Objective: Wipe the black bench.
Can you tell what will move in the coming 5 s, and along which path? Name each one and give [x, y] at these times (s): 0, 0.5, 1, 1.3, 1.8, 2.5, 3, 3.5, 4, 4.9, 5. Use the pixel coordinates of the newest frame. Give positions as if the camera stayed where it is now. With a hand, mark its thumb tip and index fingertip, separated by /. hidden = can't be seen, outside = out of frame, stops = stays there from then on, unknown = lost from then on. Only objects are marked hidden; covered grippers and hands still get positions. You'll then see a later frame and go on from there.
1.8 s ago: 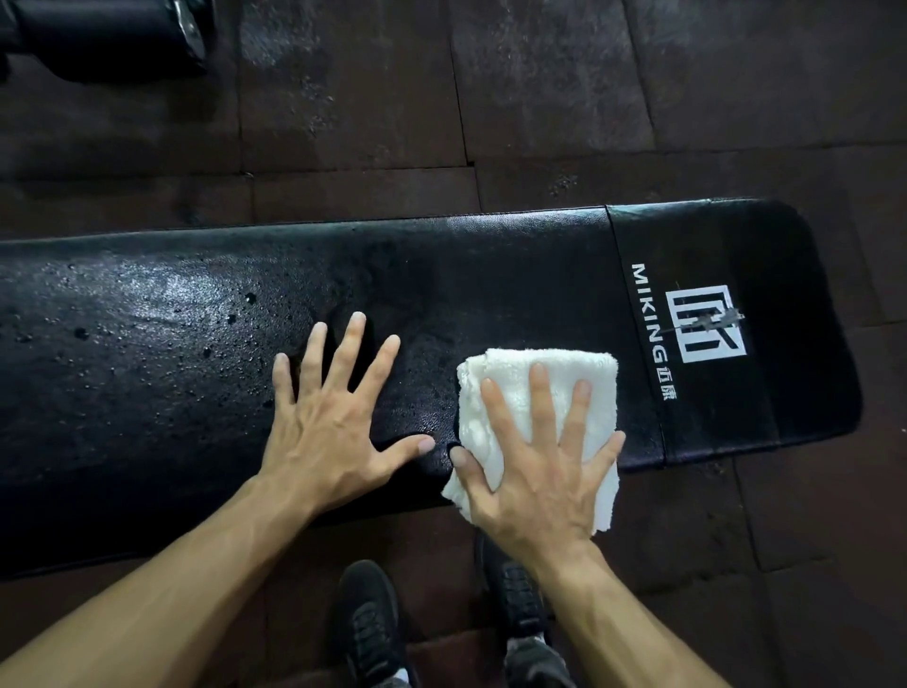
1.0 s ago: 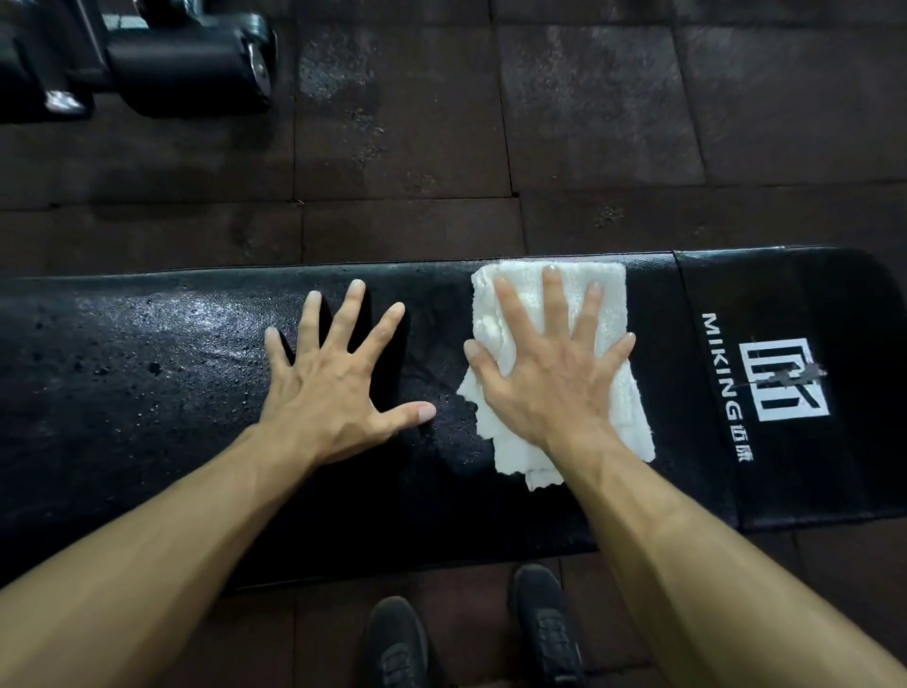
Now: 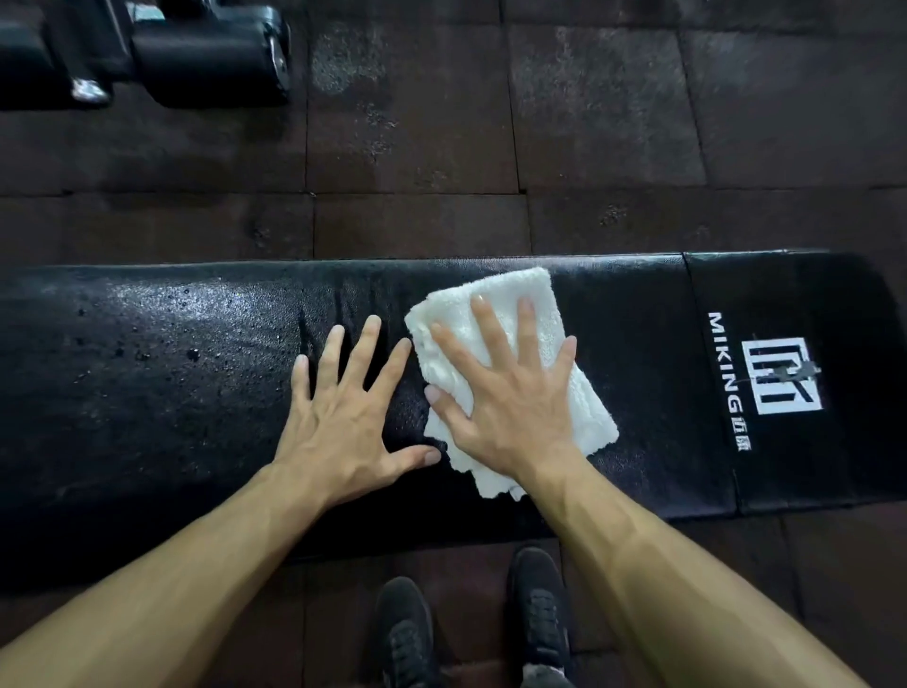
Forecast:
white cleaning cloth: [506, 380] [530, 467] [526, 487] [525, 449] [493, 369] [422, 323] [414, 415] [393, 518] [372, 456] [306, 323] [298, 324]
left hand: [443, 449]/[402, 331] [446, 511]/[402, 386] [422, 539]/[383, 416] [386, 456]/[347, 346] [345, 395]/[316, 291] [328, 403]/[294, 294] [325, 457]/[289, 346] [288, 516]/[268, 411] [263, 463]/[239, 352] [189, 391]/[169, 290] [186, 394]/[164, 294]
right hand: [433, 387]/[443, 325] [453, 475]/[477, 412] [448, 497]/[476, 434] [448, 428]/[483, 367] [418, 330]/[459, 275] [340, 305]/[371, 248] [338, 414]/[357, 348] [312, 532]/[351, 466] [287, 441]/[324, 372] [224, 288]/[249, 240] [215, 299]/[235, 247]

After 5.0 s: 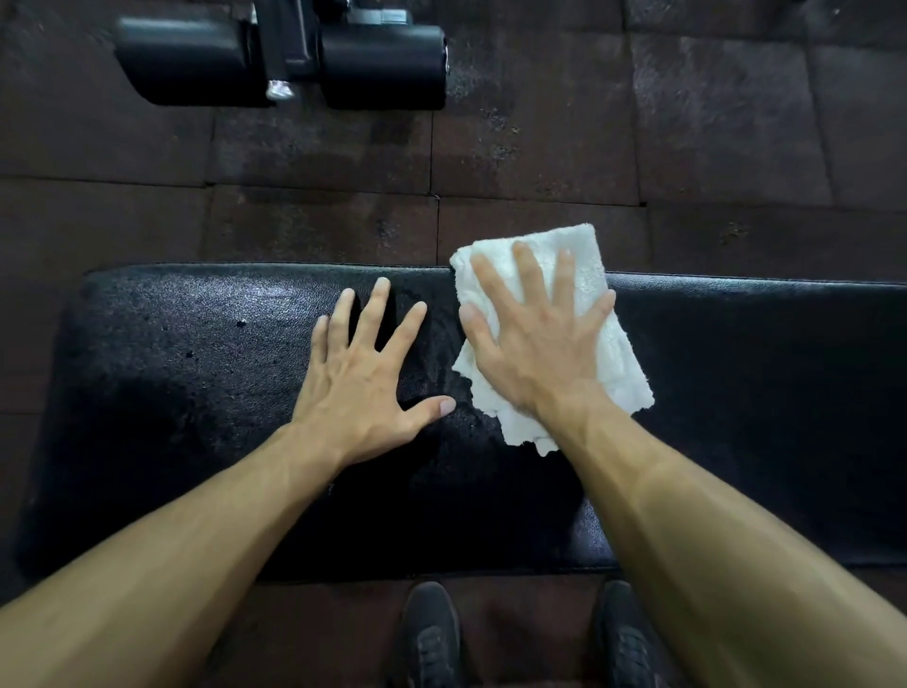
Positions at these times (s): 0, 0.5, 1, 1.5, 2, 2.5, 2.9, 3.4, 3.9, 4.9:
white cleaning cloth: [546, 335] [538, 405] [551, 503] [522, 514] [495, 444] [469, 359] [458, 348] [423, 393] [436, 497] [376, 446]
left hand: [453, 399]/[419, 298] [467, 468]/[427, 359] [465, 573]/[422, 453] [408, 540]/[387, 415] [372, 437]/[345, 331] [364, 398]/[336, 293] [334, 398]/[306, 296] [328, 467]/[300, 355] [324, 542]/[298, 430] [256, 436]/[235, 329]
right hand: [470, 306]/[481, 254] [464, 399]/[467, 341] [473, 516]/[480, 447] [439, 493]/[473, 437] [419, 387]/[458, 332] [386, 315]/[415, 259] [374, 312]/[397, 256] [339, 399]/[344, 339] [351, 507]/[368, 443] [287, 403]/[324, 342]

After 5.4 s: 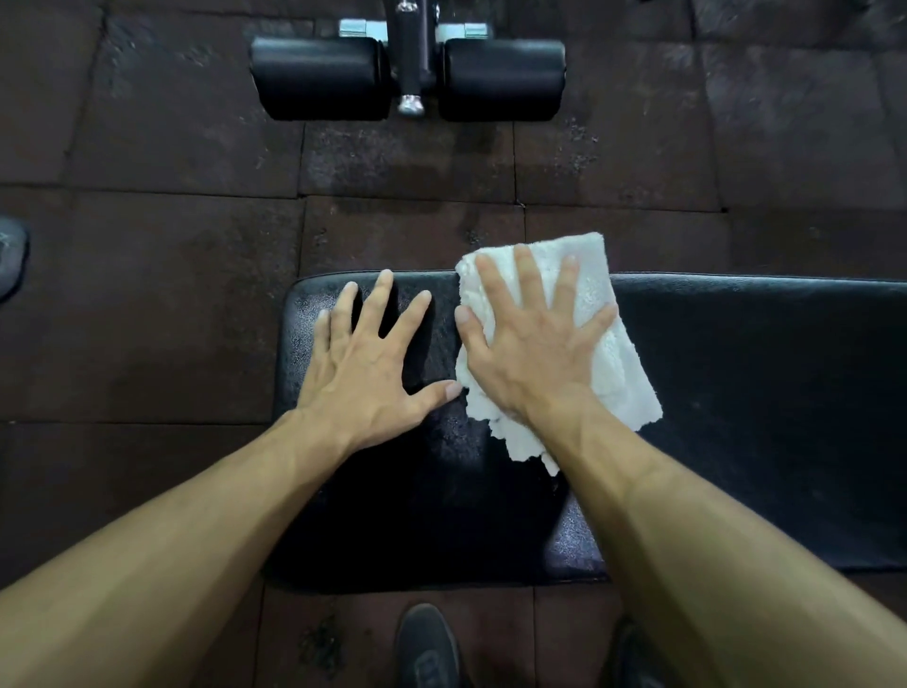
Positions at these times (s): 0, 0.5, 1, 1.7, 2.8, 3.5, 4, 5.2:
white cleaning cloth: [548, 348] [521, 362] [557, 460] [537, 538] [485, 489] [478, 472] [439, 376] [347, 382]
left hand: [459, 381]/[424, 286] [453, 425]/[413, 320] [475, 532]/[420, 419] [432, 580]/[404, 459] [593, 488]/[548, 380] [569, 461]/[534, 380] [525, 369]/[517, 295] [424, 362]/[394, 294]
right hand: [466, 306]/[485, 252] [437, 366]/[440, 306] [470, 465]/[470, 400] [451, 523]/[484, 457] [573, 451]/[572, 389] [578, 454]/[571, 395] [544, 413]/[547, 355] [516, 375]/[527, 319]

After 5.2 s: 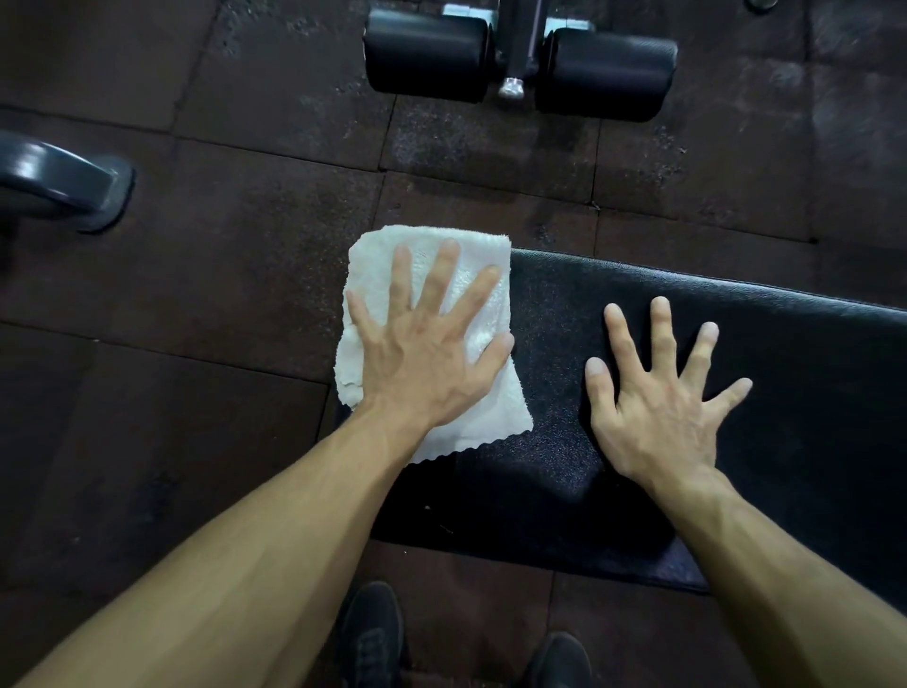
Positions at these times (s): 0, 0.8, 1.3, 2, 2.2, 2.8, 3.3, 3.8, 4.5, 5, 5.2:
white cleaning cloth: [428, 340] [417, 425] [422, 473] [545, 510] [584, 487] [668, 434] [679, 438] [665, 426] [663, 423] [688, 431] [684, 435]
left hand: [507, 333]/[487, 262] [499, 416]/[473, 340] [510, 462]/[463, 390] [632, 489]/[576, 426] [670, 479]/[625, 405] [737, 496]/[785, 424] [590, 492]/[552, 329] [557, 516]/[538, 344] [562, 534]/[536, 376] [640, 501]/[647, 425] [631, 456]/[622, 441]
right hand: [595, 362]/[613, 309] [595, 365]/[616, 309] [587, 377]/[610, 321] [637, 421]/[642, 357] [699, 429]/[702, 364] [793, 484]/[791, 416] [596, 414]/[643, 325] [567, 460]/[626, 360] [630, 497]/[643, 465] [658, 540]/[682, 484] [689, 529]/[699, 489]

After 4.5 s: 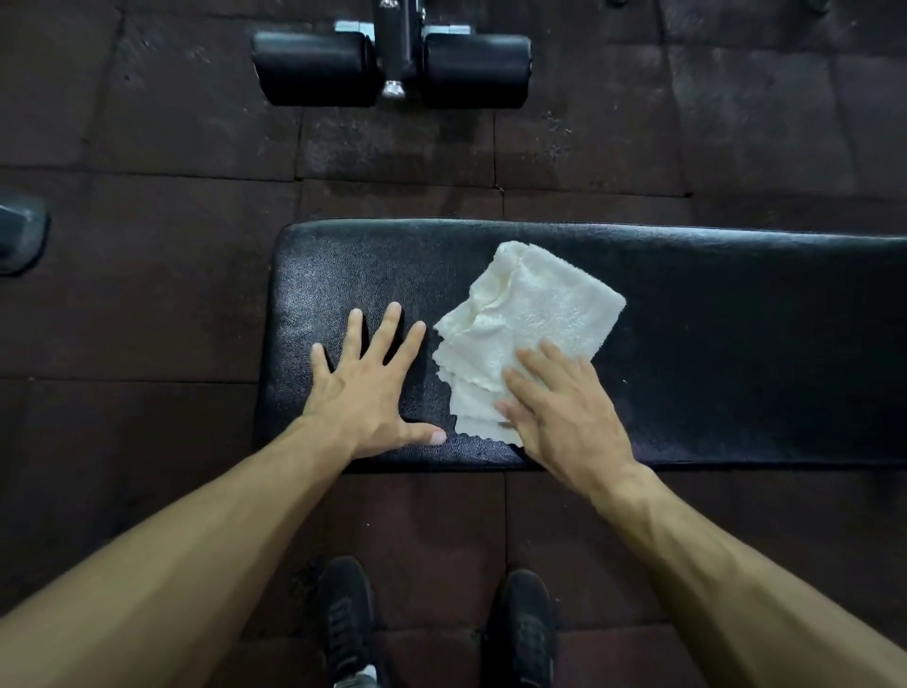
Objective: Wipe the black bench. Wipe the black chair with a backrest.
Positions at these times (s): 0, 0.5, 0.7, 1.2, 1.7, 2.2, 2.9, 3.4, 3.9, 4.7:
white cleaning cloth: [520, 336] [538, 339] [536, 342] [544, 343] [545, 362] [535, 361] [531, 358] [583, 343] hidden hidden
left hand: [452, 437]/[418, 318] [507, 398]/[509, 341] [496, 365]/[492, 358] [499, 384]/[508, 323] [515, 452]/[501, 357] [518, 414]/[487, 310] [439, 436]/[413, 306] [419, 438]/[414, 305] unknown
right hand: [502, 399]/[515, 375] [533, 431]/[545, 384] [556, 419]/[558, 385] [592, 371]/[577, 358] [588, 431]/[584, 401] [507, 363]/[535, 307] [461, 356]/[494, 302] [578, 372]/[544, 332] unknown

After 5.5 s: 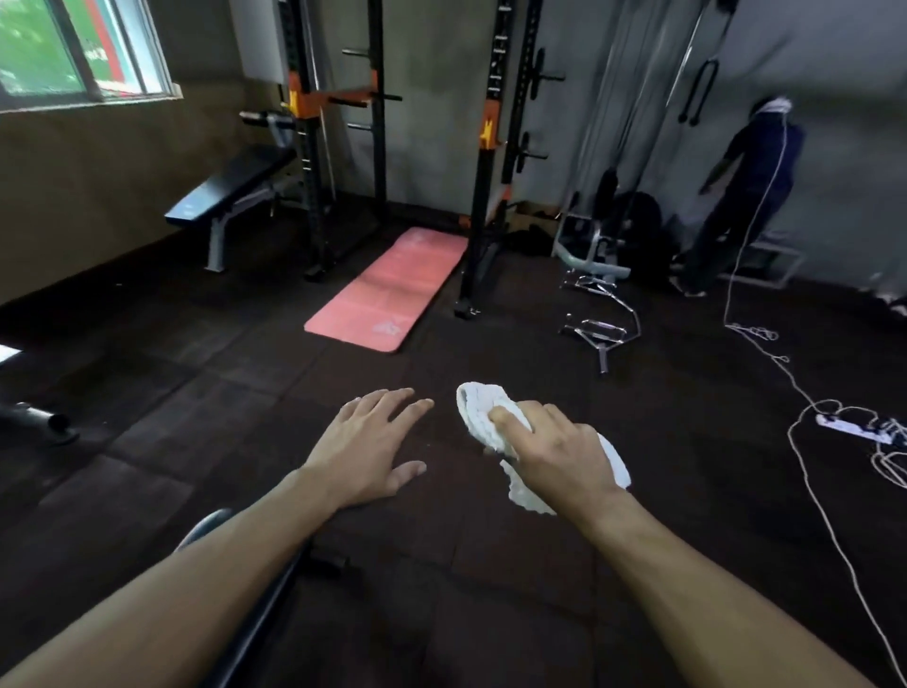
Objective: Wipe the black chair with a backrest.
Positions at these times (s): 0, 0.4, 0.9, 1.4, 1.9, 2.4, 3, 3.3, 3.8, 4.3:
white cleaning cloth: [537, 443] [536, 323] [464, 249] [375, 207] [294, 186] [213, 178] [65, 174] outside outside outside
left hand: [425, 464]/[427, 395] [462, 332]/[462, 291] [415, 280]/[398, 248] [344, 242]/[323, 218] [271, 214]/[240, 204] [208, 205]/[172, 188] [65, 203]/[16, 189] outside outside outside
right hand: [507, 460]/[505, 416] [511, 334]/[513, 310] [444, 262]/[443, 252] [360, 218]/[358, 209] [282, 185]/[276, 190] [205, 183]/[200, 180] [64, 178]/[44, 176] outside outside outside

